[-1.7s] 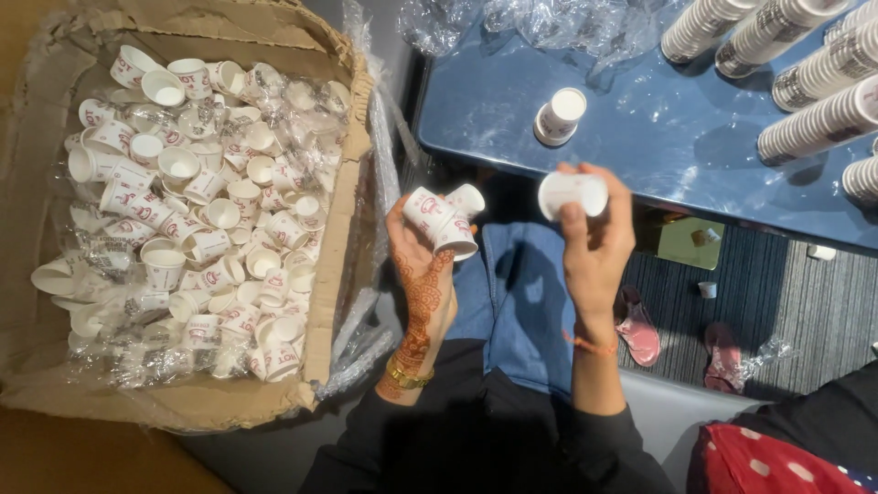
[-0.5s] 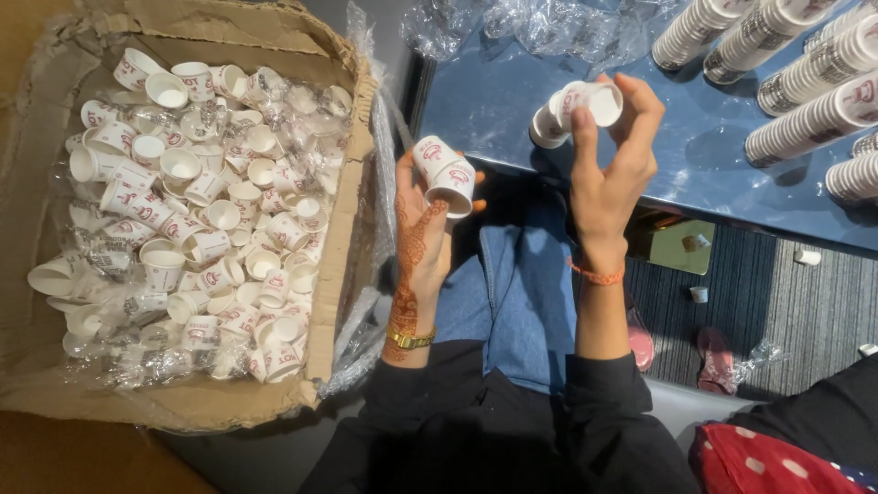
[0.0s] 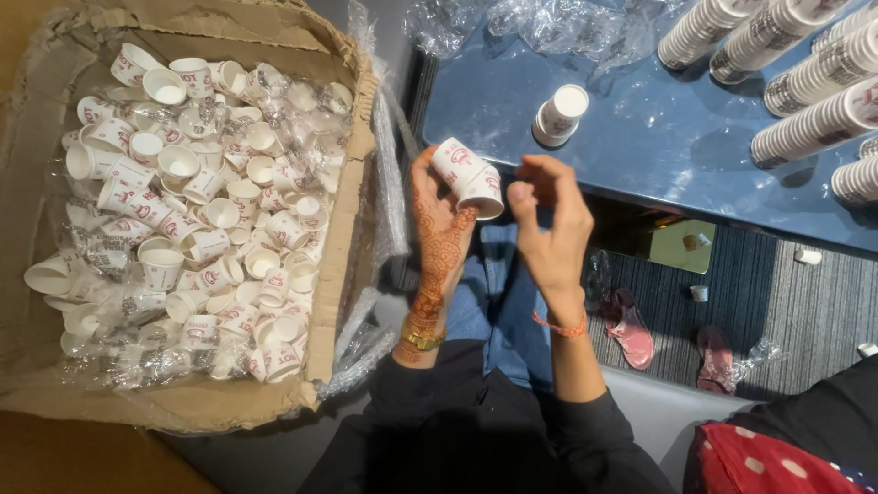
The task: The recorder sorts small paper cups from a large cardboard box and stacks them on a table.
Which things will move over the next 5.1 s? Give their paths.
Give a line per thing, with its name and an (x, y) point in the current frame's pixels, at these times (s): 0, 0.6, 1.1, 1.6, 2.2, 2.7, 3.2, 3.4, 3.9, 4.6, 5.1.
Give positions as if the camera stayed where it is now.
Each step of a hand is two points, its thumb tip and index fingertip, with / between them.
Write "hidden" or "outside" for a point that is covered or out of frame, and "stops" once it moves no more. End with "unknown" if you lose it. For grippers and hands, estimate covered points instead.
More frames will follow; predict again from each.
white paper cup with red print: (479, 191) (515, 195) (572, 105) (574, 102) (574, 102) hidden hidden hidden hidden hidden hidden
white paper cup with red print: (454, 162) (460, 161) (445, 166) (467, 166) (439, 149) (560, 98) hidden hidden hidden hidden hidden
white paper cup with red print: hidden hidden hidden hidden (503, 225) (499, 257) (588, 86) (563, 87) (558, 97) stops
left hand: (484, 198)/(442, 147) (487, 185)/(458, 140) (467, 180)/(438, 145) (474, 183)/(461, 151) (466, 163)/(418, 129) (582, 124)/(544, 65) (569, 122)/(545, 73) (552, 127)/(529, 68) (353, 234)/(313, 170) (232, 201)/(211, 166) (226, 212)/(212, 183)
right hand: (519, 179)/(543, 154) (501, 202)/(515, 153) (545, 115)/(585, 73) (471, 206)/(488, 158) (493, 237)/(517, 211) (488, 262)/(507, 234) (557, 98)/(623, 73) (537, 102)/(595, 61) (524, 134)/(578, 86) (525, 134)/(568, 92) (524, 135)/(567, 94)

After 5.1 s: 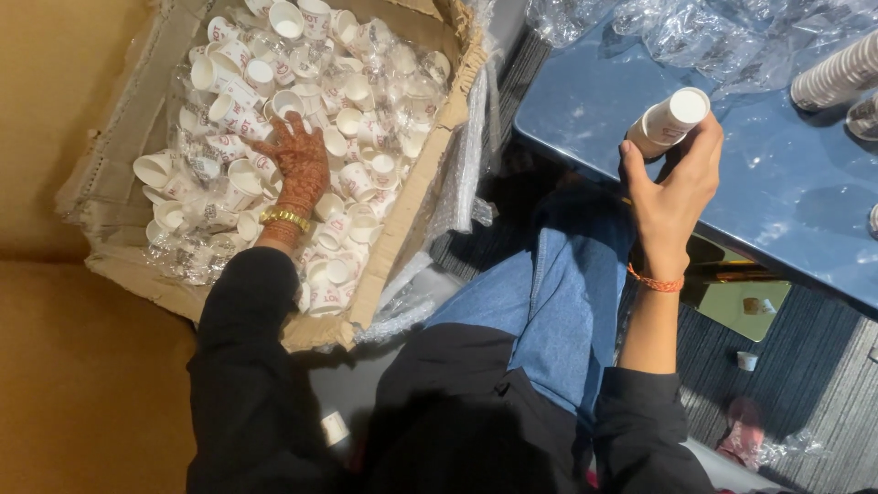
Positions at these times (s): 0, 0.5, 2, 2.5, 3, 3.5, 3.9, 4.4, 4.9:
white paper cup with red print: hidden hidden (706, 176) (695, 113) (695, 113) hidden hidden hidden hidden
white paper cup with red print: hidden hidden (511, 233) (537, 245) (620, 206) (693, 113) (698, 105) stops
white paper cup with red print: hidden hidden (530, 201) (550, 211) (540, 207) (536, 211) (535, 207) (560, 174) (640, 105)
white paper cup with red print: hidden hidden hidden hidden (528, 241) (529, 244) (555, 241) (586, 258) (573, 248)
left hand: (317, 159)/(311, 129) (318, 120)/(306, 85) (527, 254)/(523, 232) (557, 271)/(544, 250) (534, 251)/(531, 234) (538, 256)/(526, 226) (550, 267)/(533, 208) (565, 187)/(555, 166) (675, 124)/(629, 66)
right hand: (627, 148)/(690, 115) (630, 150)/(690, 118) (668, 188)/(728, 148) (655, 151)/(725, 125) (618, 215)/(652, 192) (659, 141)/(705, 109) (535, 259)/(565, 227) (577, 253)/(608, 245) (549, 253)/(596, 241)

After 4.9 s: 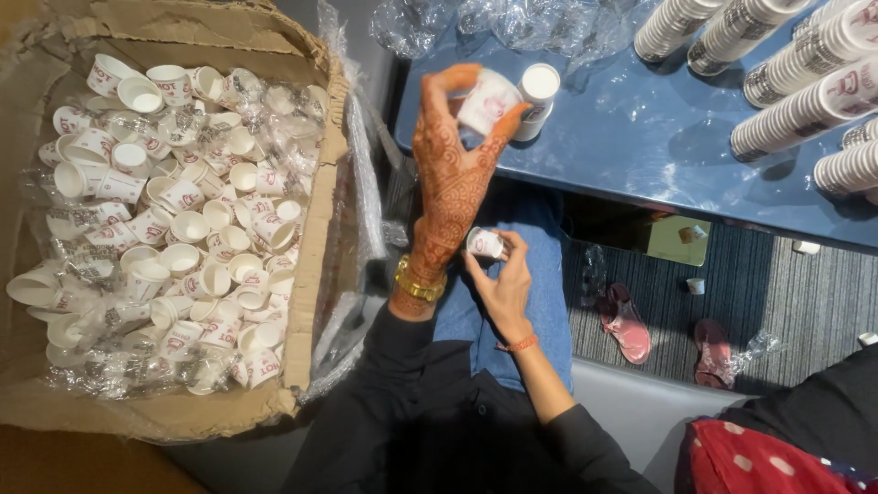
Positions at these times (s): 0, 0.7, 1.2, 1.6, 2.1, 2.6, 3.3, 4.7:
white paper cup with red print: (490, 103) (544, 82) (545, 86) (533, 89) hidden hidden hidden hidden
white paper cup with red print: (486, 243) (480, 247) (482, 246) (566, 167) (536, 84) (533, 77) stops
left hand: (523, 112)/(468, 70) (559, 103)/(545, 50) (549, 133)/(551, 51) (528, 133)/(528, 69) (535, 134)/(517, 56) (390, 280)/(348, 217) (276, 293)/(241, 243) (355, 302)/(314, 271)
right hand: (468, 253)/(505, 230) (469, 260)/(490, 232) (468, 257)/(491, 232) (532, 178)/(601, 156) (511, 122)/(572, 64) (498, 132)/(558, 74) (505, 126)/(552, 74) (504, 140)/(558, 86)

